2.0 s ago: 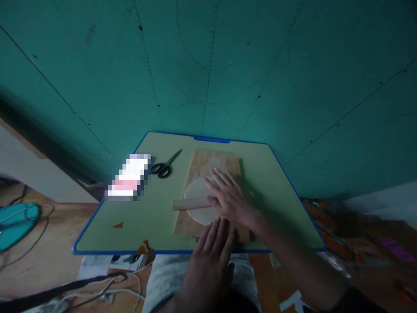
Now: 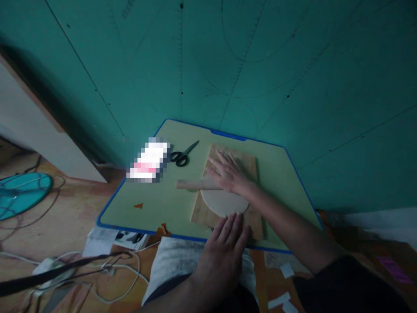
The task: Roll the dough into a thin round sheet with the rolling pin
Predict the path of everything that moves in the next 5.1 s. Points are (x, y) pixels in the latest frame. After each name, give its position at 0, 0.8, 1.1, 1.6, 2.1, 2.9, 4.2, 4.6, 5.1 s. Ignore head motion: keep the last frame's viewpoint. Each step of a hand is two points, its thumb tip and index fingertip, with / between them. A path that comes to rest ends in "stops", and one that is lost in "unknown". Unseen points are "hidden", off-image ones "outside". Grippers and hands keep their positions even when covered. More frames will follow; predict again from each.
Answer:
wooden rolling pin: (214, 184) (225, 207) (222, 188) (230, 213) (225, 192) (229, 203) (225, 181) (230, 195) (221, 176)
left hand: (245, 256)/(251, 230) (222, 216)/(215, 192) (221, 180)/(213, 165) (216, 225)/(210, 197) (223, 182)/(220, 170) (220, 193)/(219, 175) (222, 164)/(216, 153) (220, 184)/(218, 169) (218, 157)/(210, 151)
right hand: (206, 170)/(208, 158) (233, 212)/(230, 191) (225, 176)/(226, 164) (233, 223)/(231, 199) (226, 189)/(223, 172) (236, 201)/(234, 183) (238, 165)/(237, 160) (240, 192)/(239, 180) (233, 158)/(232, 153)

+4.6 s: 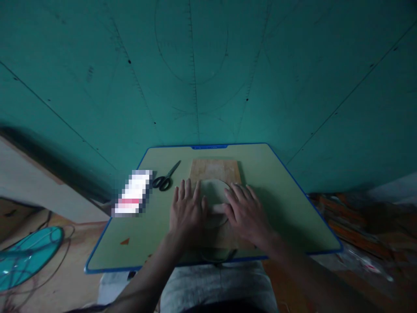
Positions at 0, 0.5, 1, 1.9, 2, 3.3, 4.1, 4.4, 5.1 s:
wooden rolling pin: (215, 209) (208, 191) (210, 201) (203, 191) (200, 188) (172, 194) (170, 196) (174, 202) (170, 207)
left hand: (203, 200)/(199, 186) (198, 173)/(191, 169) (202, 197)/(198, 184) (197, 182)/(192, 173) (193, 175)/(187, 169) (182, 195)/(181, 193) (182, 197)/(178, 195) (184, 206)/(178, 206) (181, 207)/(177, 209)
right hand: (224, 203)/(223, 191) (214, 170)/(214, 165) (215, 191)/(212, 181) (205, 175)/(202, 165) (202, 169)/(199, 161) (218, 182)/(212, 175) (238, 192)/(238, 191) (236, 218)/(229, 209) (232, 229)/(222, 224)

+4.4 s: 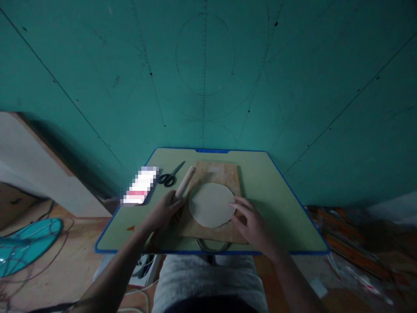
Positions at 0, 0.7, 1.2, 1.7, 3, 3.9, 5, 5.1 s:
wooden rolling pin: (177, 196) (174, 199) (177, 199) (174, 202) (170, 202) (172, 202) (210, 213) (211, 218)
left hand: (187, 200)/(181, 200) (184, 200)/(180, 203) (183, 201)/(182, 205) (182, 200)/(181, 205) (177, 198)/(177, 204) (178, 199)/(178, 206) (201, 201)/(198, 189) (201, 210)/(198, 196)
right hand: (233, 214)/(227, 206) (228, 224)/(220, 219) (232, 226)/(224, 216) (226, 217)/(225, 195) (205, 210)/(205, 192) (223, 215)/(223, 195) (232, 202)/(228, 188) (233, 209)/(229, 193)

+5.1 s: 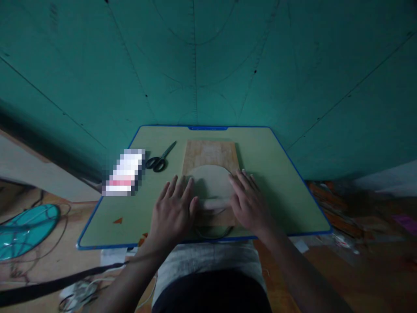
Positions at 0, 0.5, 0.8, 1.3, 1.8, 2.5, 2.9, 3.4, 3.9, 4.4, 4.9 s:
wooden rolling pin: (208, 204) (206, 192) (208, 204) (210, 209) (212, 194) (212, 195) (213, 191) (211, 204) (203, 188) (168, 172) (147, 181)
left hand: (197, 197)/(193, 181) (196, 179)/(191, 163) (200, 202)/(195, 184) (197, 195)/(197, 179) (204, 176)/(203, 161) (216, 178)/(212, 164) (221, 175)/(212, 161) (208, 206)/(202, 186) (205, 192)/(196, 174) (172, 186)/(170, 179) (157, 188)/(154, 187)
right hand: (233, 193)/(228, 176) (230, 176)/(226, 161) (234, 194)/(227, 175) (233, 211)/(229, 191) (234, 183)/(231, 171) (238, 187)/(234, 172) (240, 172)/(240, 158) (228, 185)/(227, 169) (210, 159)/(208, 148) (235, 156)/(223, 147) (201, 172)/(200, 163)

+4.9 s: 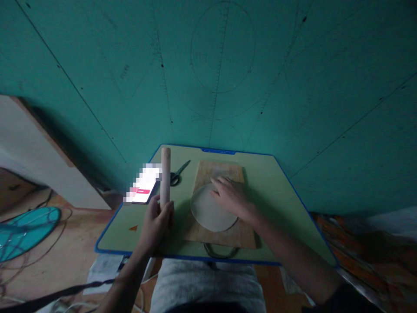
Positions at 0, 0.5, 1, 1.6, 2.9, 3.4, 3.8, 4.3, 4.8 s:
wooden rolling pin: (165, 193) (185, 203) (218, 221) (217, 201) (219, 211) (218, 196) (220, 205) (218, 193) (220, 198)
left hand: (173, 201)/(169, 200) (186, 213)/(184, 209) (218, 225)/(217, 208) (218, 192)/(210, 177) (215, 202)/(208, 188) (214, 176)/(209, 169) (217, 195)/(211, 183) (219, 178)/(211, 171) (218, 184)/(211, 178)
right hand: (211, 190)/(209, 182) (243, 185)/(239, 179) (242, 210)/(238, 197) (232, 179)/(229, 170) (239, 200)/(237, 187) (238, 178)/(236, 170) (241, 192)/(235, 186) (234, 179)/(230, 170) (238, 189)/(234, 184)

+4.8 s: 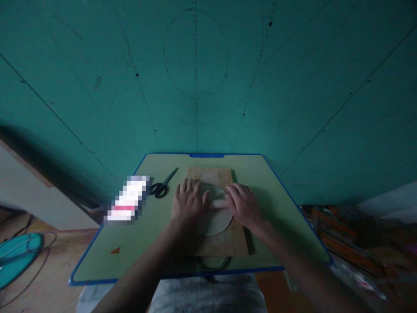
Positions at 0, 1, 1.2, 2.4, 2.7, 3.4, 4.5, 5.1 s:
wooden rolling pin: (211, 204) (209, 204) (205, 199) (155, 210) (155, 209) (157, 210) (153, 213) (179, 227)
round sheet of dough: (208, 210) (208, 210) (208, 210) (210, 216) (211, 216) (212, 219) (207, 217) (207, 218)
left hand: (208, 191)/(200, 184) (212, 208)/(207, 199) (200, 202)/(199, 199) (158, 212)/(160, 217) (158, 212)/(160, 219) (163, 213)/(164, 218) (158, 218)/(159, 220) (174, 240)/(177, 227)
right hand: (228, 194)/(225, 189) (231, 194)/(228, 184) (236, 197)/(234, 182) (213, 210)/(210, 195) (189, 230)/(190, 207) (191, 264)/(189, 229) (198, 233)/(200, 208) (230, 228)/(228, 207)

